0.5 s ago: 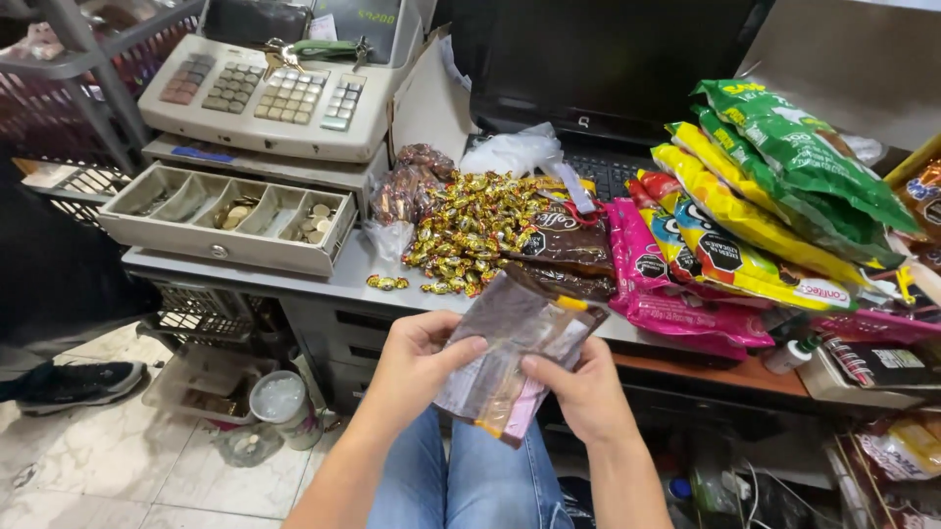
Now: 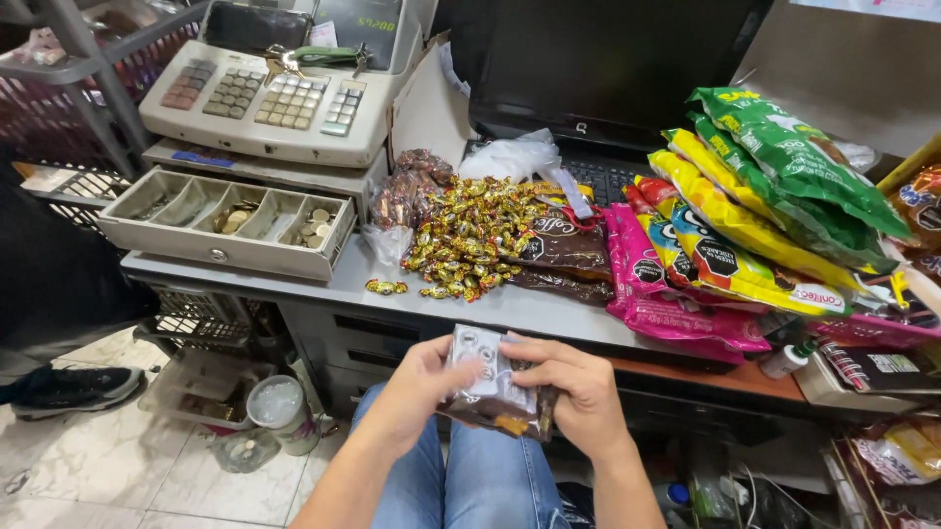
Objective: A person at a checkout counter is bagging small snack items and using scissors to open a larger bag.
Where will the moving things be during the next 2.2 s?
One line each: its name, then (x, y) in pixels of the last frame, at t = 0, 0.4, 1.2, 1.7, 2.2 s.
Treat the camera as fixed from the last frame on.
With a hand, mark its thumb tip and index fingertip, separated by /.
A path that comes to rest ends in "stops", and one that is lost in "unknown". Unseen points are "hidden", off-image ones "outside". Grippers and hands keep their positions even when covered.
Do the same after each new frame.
empty brown plastic candy bag: (497, 382) (491, 364) (441, 366) (380, 360) (400, 345)
left hand: (483, 366)/(489, 356) (469, 361)/(468, 355) (409, 397)/(421, 352) (368, 353)/(356, 347) (380, 348)/(353, 316)
right hand: (523, 377)/(516, 386) (501, 375)/(516, 336) (507, 383)/(470, 364) (405, 382)/(391, 350) (425, 362)/(450, 346)

